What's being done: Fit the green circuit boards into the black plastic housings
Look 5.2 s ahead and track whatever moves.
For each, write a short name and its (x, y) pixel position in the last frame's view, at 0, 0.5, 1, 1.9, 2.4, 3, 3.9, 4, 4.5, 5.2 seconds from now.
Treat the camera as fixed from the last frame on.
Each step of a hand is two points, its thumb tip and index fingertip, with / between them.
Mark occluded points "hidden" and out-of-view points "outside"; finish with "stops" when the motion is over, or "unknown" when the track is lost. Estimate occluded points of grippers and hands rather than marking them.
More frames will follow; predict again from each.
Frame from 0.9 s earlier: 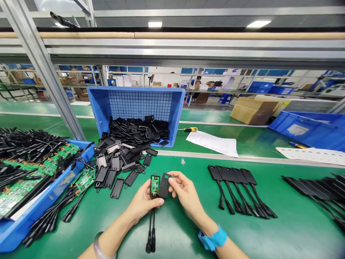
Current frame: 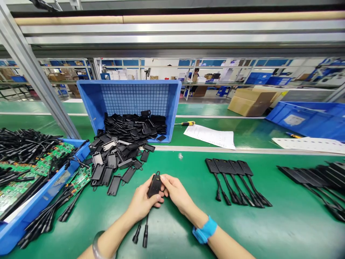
green circuit board in black housing with cables: (154, 188) (193, 162) (205, 166) stops
black plastic housing cover: (155, 186) (193, 161) (205, 165) stops
green circuit board with two black cables: hidden hidden hidden (86, 171) (151, 176) (153, 174) (150, 179) (150, 180) stops
black plastic housing base: hidden hidden hidden hidden (128, 175) (144, 172) (148, 179) stops
left hand: (165, 195)/(160, 177) (166, 205)/(155, 172) (72, 190)/(81, 185) (75, 181)/(80, 180) (130, 183)/(128, 170) (152, 178)/(151, 168) (151, 175)/(151, 170) (151, 174)/(150, 171) (151, 175)/(148, 173) (151, 175)/(148, 174)
right hand: (160, 176)/(155, 182) (198, 167)/(199, 164) (171, 180)/(169, 175) (151, 204)/(145, 205) (161, 185)/(153, 186) (167, 182)/(164, 181) (161, 187)/(158, 187) (159, 188)/(159, 187) (156, 189)/(159, 198) (155, 187)/(159, 196)

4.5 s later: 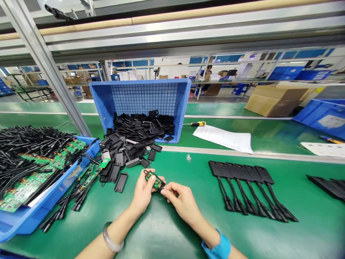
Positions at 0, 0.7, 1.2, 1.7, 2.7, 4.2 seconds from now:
green circuit board with two black cables: (155, 181) (154, 180) (160, 190) (161, 192) (157, 180) (162, 183)
black plastic housing base: (154, 180) (153, 179) (159, 189) (160, 191) (157, 179) (162, 183)
black plastic housing cover: hidden hidden hidden hidden (159, 140) (165, 185)
left hand: (157, 175)/(154, 172) (157, 175)/(154, 173) (167, 190)/(168, 193) (166, 194)/(169, 197) (167, 184)/(163, 179) (174, 201)/(170, 183)
right hand: (162, 189)/(164, 198) (160, 187)/(165, 196) (165, 187)/(162, 186) (165, 187)/(165, 192) (164, 143)/(164, 137) (170, 176)/(170, 176)

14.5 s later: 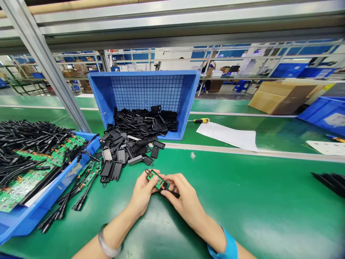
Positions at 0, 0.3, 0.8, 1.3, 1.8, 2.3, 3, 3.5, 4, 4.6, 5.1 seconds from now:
green circuit board with two black cables: (156, 180) (155, 181) (155, 178) (153, 179) (161, 187) (162, 187) (155, 179) (155, 176) (156, 176) (153, 175) (151, 173)
black plastic housing base: (155, 179) (154, 180) (154, 177) (152, 178) (159, 185) (159, 186) (155, 178) (154, 176) (155, 176) (152, 174) (150, 173)
black plastic housing cover: hidden hidden hidden hidden hidden hidden hidden hidden hidden (148, 143) (171, 177)
black plastic housing cover: hidden hidden hidden hidden hidden hidden hidden hidden hidden (148, 151) (174, 188)
left hand: (159, 175)/(159, 172) (159, 175)/(156, 171) (157, 173)/(154, 171) (156, 173)/(153, 172) (165, 188)/(167, 192) (164, 190)/(169, 193) (164, 179)/(160, 176) (163, 184)/(160, 172) (163, 184)/(160, 172) (163, 180)/(158, 172) (161, 181)/(156, 172)
right hand: (164, 189)/(162, 180) (162, 190)/(168, 199) (162, 186)/(165, 194) (160, 184)/(166, 195) (167, 183)/(162, 183) (166, 183)/(164, 186) (193, 152)/(190, 155) (154, 144)/(150, 140) (139, 134)/(142, 125) (150, 140)/(144, 138) (179, 179)/(172, 163)

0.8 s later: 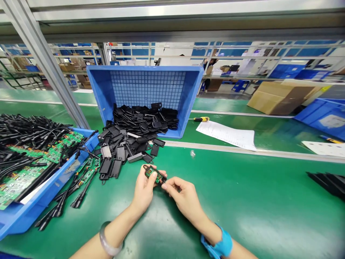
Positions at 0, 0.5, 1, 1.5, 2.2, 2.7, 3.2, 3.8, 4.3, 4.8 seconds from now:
green circuit board with two black cables: (155, 176) (154, 177) (161, 185) (162, 185) (155, 176) (155, 174) (156, 174) (153, 173) (151, 171) (158, 176)
black plastic housing base: (154, 175) (153, 176) (159, 183) (159, 183) (155, 176) (154, 174) (156, 174) (153, 172) (151, 170) (158, 176)
black plastic housing cover: hidden hidden hidden hidden hidden hidden hidden (148, 141) (171, 175) (177, 172)
black plastic housing cover: hidden hidden hidden hidden hidden hidden hidden (149, 149) (174, 186) (174, 186)
left hand: (158, 171)/(154, 169) (157, 171)/(154, 170) (165, 186)/(167, 190) (164, 188)/(169, 190) (164, 176)/(160, 174) (164, 182)/(160, 170) (164, 181)/(160, 170) (163, 178)/(158, 170) (162, 179)/(156, 170) (169, 188)/(164, 174)
right hand: (163, 184)/(166, 192) (160, 182)/(166, 193) (167, 181)/(162, 181) (166, 181)/(164, 184) (193, 150)/(190, 153) (154, 142)/(150, 137) (138, 131)/(142, 122) (151, 137)/(145, 135) (179, 176)/(172, 161) (176, 170)/(176, 165)

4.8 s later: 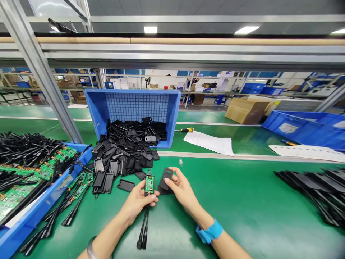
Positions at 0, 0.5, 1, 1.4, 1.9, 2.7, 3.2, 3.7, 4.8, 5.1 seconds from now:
green circuit board with two black cables: (150, 184) (155, 191) (157, 192) (188, 174) (212, 178) stops
black plastic housing base: (150, 184) (155, 190) (157, 191) (187, 173) (212, 178) stops
black plastic housing cover: (167, 178) (156, 189) (157, 190) (187, 172) (212, 177) stops
green circuit board with two black cables: hidden hidden hidden hidden (76, 189) (158, 181) (154, 182) (154, 182) (151, 185) (152, 185)
black plastic housing base: (126, 186) (126, 186) (126, 186) (126, 186) (126, 186) (149, 188) (150, 184) stops
left hand: (159, 194)/(155, 182) (165, 202)/(162, 189) (165, 200)/(163, 182) (151, 200)/(154, 179) (73, 203)/(77, 197) (155, 178)/(154, 178) (157, 185)/(152, 172) (157, 185)/(153, 174) (155, 180)/(153, 175) (154, 179)/(151, 175)
right hand: (165, 177)/(166, 172) (159, 185)/(161, 181) (160, 182)/(158, 184) (188, 177)/(187, 166) (162, 196)/(156, 191) (166, 186)/(164, 189) (163, 188)/(163, 188) (162, 190)/(164, 189) (156, 195)/(161, 203) (157, 193)/(161, 203)

